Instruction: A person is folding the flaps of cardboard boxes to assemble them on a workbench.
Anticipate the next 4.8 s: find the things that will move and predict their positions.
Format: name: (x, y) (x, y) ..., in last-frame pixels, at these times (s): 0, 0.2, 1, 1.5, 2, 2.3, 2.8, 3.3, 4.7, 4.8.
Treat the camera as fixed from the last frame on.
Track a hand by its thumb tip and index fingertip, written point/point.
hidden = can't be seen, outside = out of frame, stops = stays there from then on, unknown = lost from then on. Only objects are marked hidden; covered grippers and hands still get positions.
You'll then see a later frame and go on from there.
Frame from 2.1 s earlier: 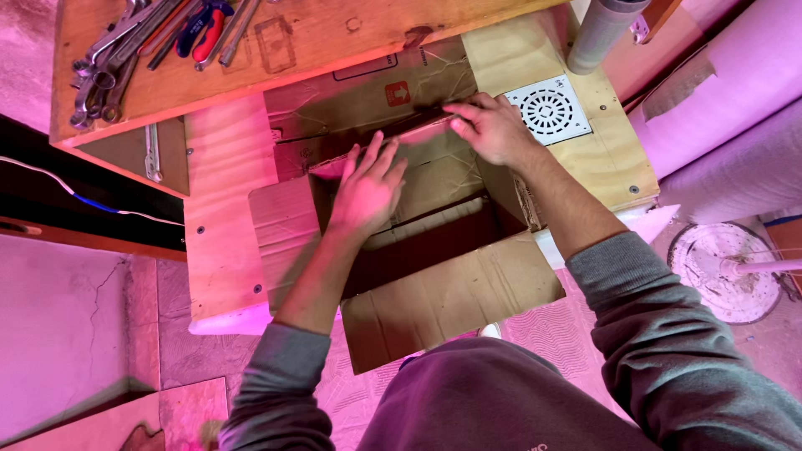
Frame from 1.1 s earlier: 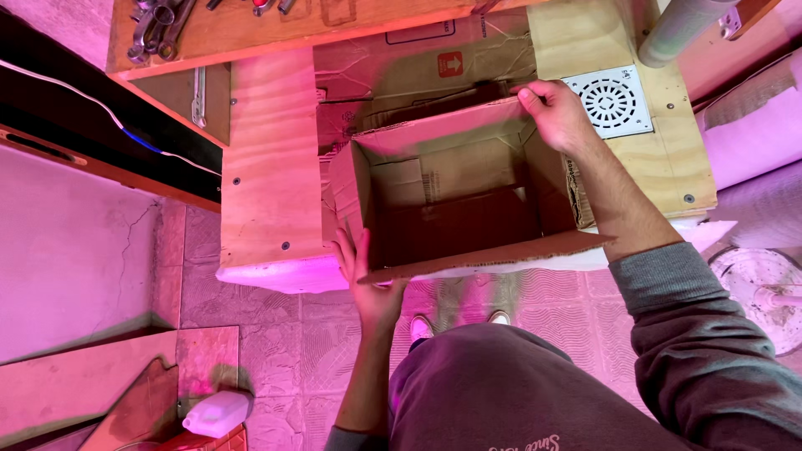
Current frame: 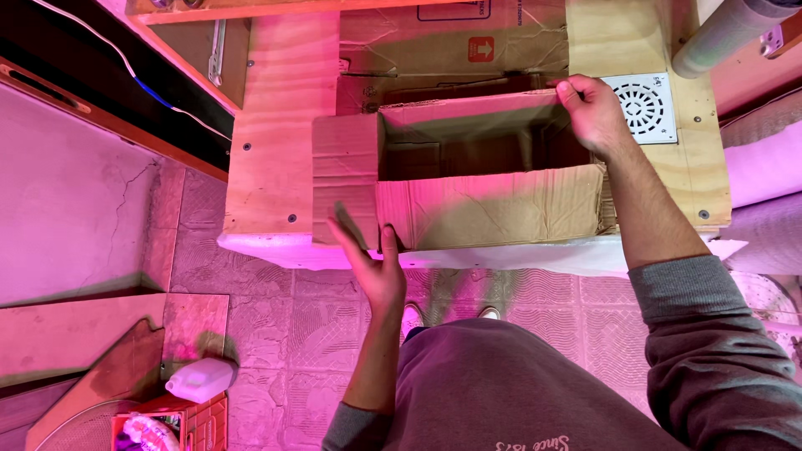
small brown cardboard box with hexagon print: (482, 169) (483, 169) (487, 173) (491, 158) (491, 177) (501, 171) (515, 174) (545, 190) (513, 175) (504, 175)
left hand: (387, 229)/(326, 216) (392, 229)/(381, 206) (448, 256)/(445, 228) (447, 257)/(445, 233) (445, 255)/(444, 230) (452, 254)/(449, 227) (482, 227)/(475, 204) (617, 194)/(698, 174) (545, 178)/(581, 170) (515, 167)/(559, 155)
right hand: (559, 81)/(556, 100) (560, 82)/(558, 101) (563, 82)/(559, 106) (572, 82)/(568, 82) (594, 93)/(566, 108) (551, 151)/(556, 120) (503, 269)/(496, 189) (506, 266)/(496, 190) (506, 270)/(508, 188) (503, 268)/(513, 187)

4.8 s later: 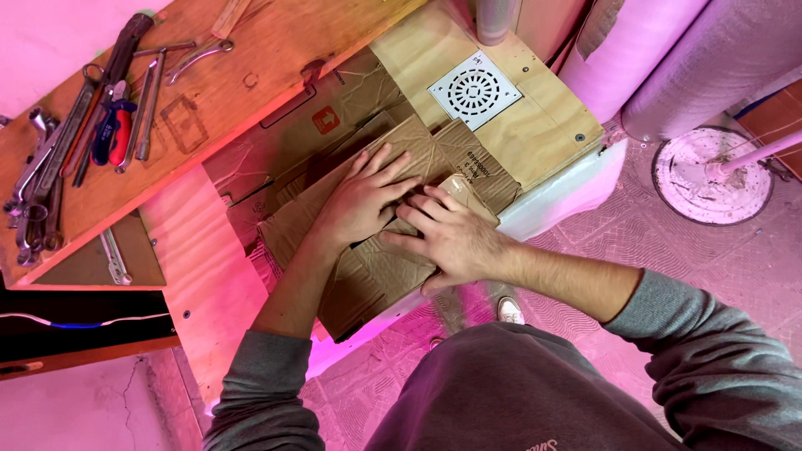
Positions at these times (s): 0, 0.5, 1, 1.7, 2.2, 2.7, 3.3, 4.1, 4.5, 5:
small brown cardboard box with hexagon print: (382, 225) (375, 225) (372, 232) (363, 211) (359, 217) (356, 215) (384, 223) (377, 252) (376, 237) (362, 224)
left hand: (395, 208)/(419, 180) (379, 251)/(359, 216) (328, 275)/(267, 260) (318, 323)/(303, 328) (269, 272)/(217, 269) (327, 273)/(286, 257) (357, 318)/(341, 309) (428, 398)/(417, 306) (374, 358)/(359, 308) (338, 318)/(308, 307)
right hand: (427, 301)/(386, 238) (395, 251)/(385, 193) (414, 196)/(434, 141) (452, 253)/(474, 211) (424, 163)/(456, 108) (412, 209)/(445, 151) (455, 259)/(468, 210) (416, 245)/(363, 183) (424, 183)/(377, 167) (370, 128)/(381, 125)

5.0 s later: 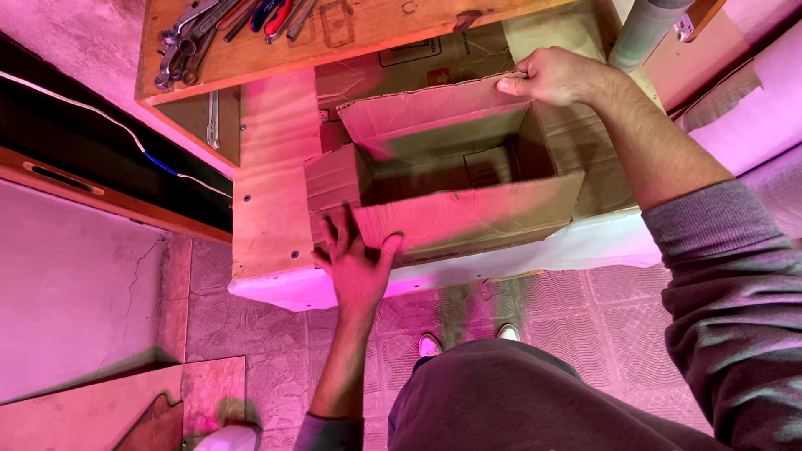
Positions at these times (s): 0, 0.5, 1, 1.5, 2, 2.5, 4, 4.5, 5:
small brown cardboard box with hexagon print: (451, 169) (452, 175) (467, 175) (458, 178) (453, 178) (458, 194) (463, 177) (458, 174) (466, 182)
left hand: (399, 239)/(370, 224) (373, 247)/(320, 249) (398, 250)/(400, 237) (420, 260)/(415, 244) (432, 253)/(421, 236) (569, 152)/(612, 119) (492, 157)/(515, 139) (426, 192)/(414, 153) (377, 215)/(368, 217)
right hand: (497, 86)/(503, 91) (502, 83)/(547, 86) (501, 81)/(545, 85) (502, 89)/(542, 96) (482, 250)/(475, 179) (481, 253)/(474, 176) (481, 243)/(490, 169) (487, 186)/(515, 139) (570, 167)/(569, 146)

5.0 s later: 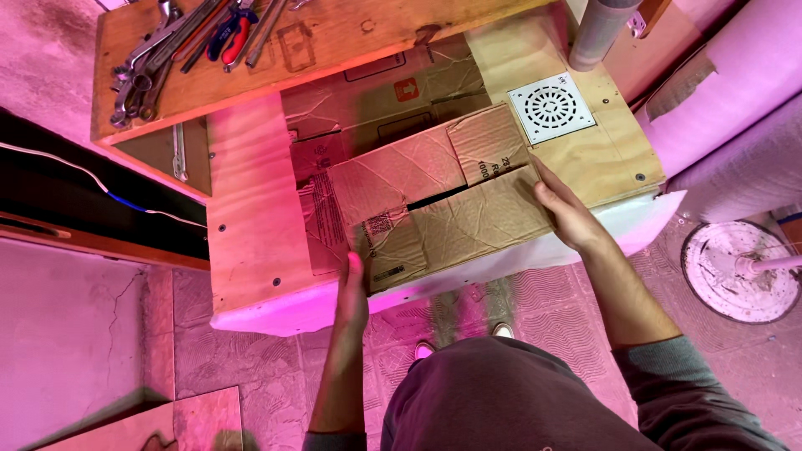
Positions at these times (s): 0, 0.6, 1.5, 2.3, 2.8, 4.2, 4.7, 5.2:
small brown cardboard box with hexagon print: (439, 198) (421, 165) (407, 151) (418, 189) (369, 200) (190, 245) stops
flattened cardboard box with red arrow labels: (380, 110) (380, 110) (380, 110) (380, 110) (380, 110) (380, 110) (376, 158) (397, 142)
left hand: (352, 241)/(344, 240) (347, 177)/(313, 165) (312, 236)/(309, 249) (341, 273)/(343, 264) (302, 306)/(307, 279) (242, 328)/(189, 331) (374, 263)/(381, 261) (400, 234)/(394, 233)
right hand: (538, 176)/(536, 153) (500, 101)/(505, 100) (527, 168)/(530, 147) (518, 214)/(520, 200) (479, 219)/(473, 196) (246, 240)/(238, 206) (470, 212)/(489, 185) (515, 236)/(526, 216)

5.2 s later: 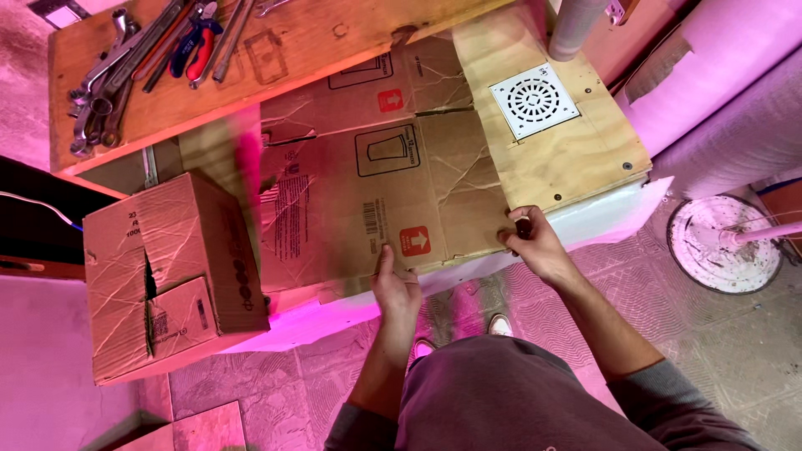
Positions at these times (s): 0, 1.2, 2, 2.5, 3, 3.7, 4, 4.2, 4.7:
flattened cardboard box with red arrow labels: (373, 163) (439, 159) (425, 166) (407, 162) (398, 169) (413, 172) (416, 171) (414, 174) (410, 169)
left hand: (386, 245)/(381, 243) (400, 307)/(391, 251) (371, 222)/(358, 200) (400, 260)/(384, 217) (402, 260)/(384, 218) (409, 185)/(435, 150) (409, 161)/(428, 141) (413, 140)/(434, 119) (412, 122)/(431, 98)
right hand: (503, 238)/(512, 216) (498, 280)/(499, 255) (500, 288)/(476, 236) (492, 267)/(478, 228) (457, 239)/(445, 184) (449, 180)/(455, 161) (453, 210)/(460, 173) (450, 215)/(464, 189) (438, 190)/(456, 181)

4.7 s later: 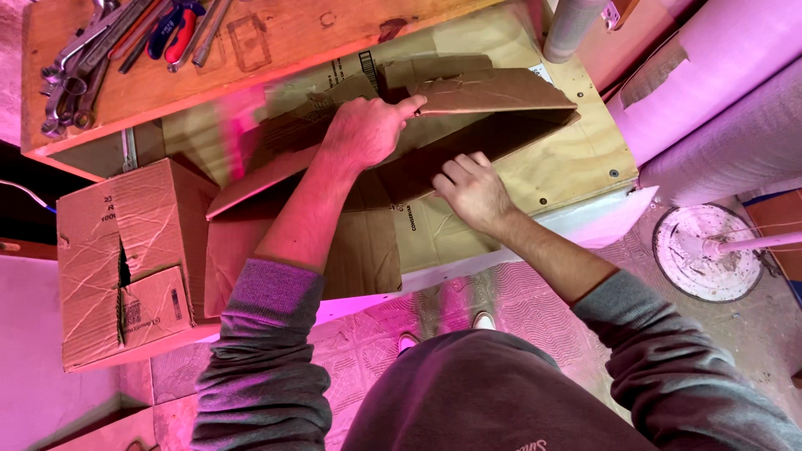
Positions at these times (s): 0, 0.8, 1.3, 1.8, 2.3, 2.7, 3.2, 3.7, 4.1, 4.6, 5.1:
flattened cardboard box with red arrow labels: (388, 175) (395, 191) (376, 187) (390, 182) (379, 194) (380, 193) (380, 193) (382, 196) (384, 200) stops
left hand: (402, 122)/(422, 99) (415, 142)/(442, 125) (377, 114)/(413, 89) (422, 138)/(445, 108) (401, 113)/(444, 94) (417, 129)/(438, 103) (417, 134)/(436, 110) (418, 137)/(441, 112) (413, 150)/(450, 125) (332, 212)/(336, 168) (299, 264)/(241, 259)
right hand: (425, 193)/(443, 185) (443, 205)/(458, 209) (423, 259)/(408, 203) (429, 180)/(440, 184) (435, 225)/(430, 228) (423, 239)/(433, 242) (421, 239)/(428, 238) (416, 254)/(423, 236) (471, 212)/(485, 181) (502, 180)/(519, 138) (506, 187)/(525, 164)

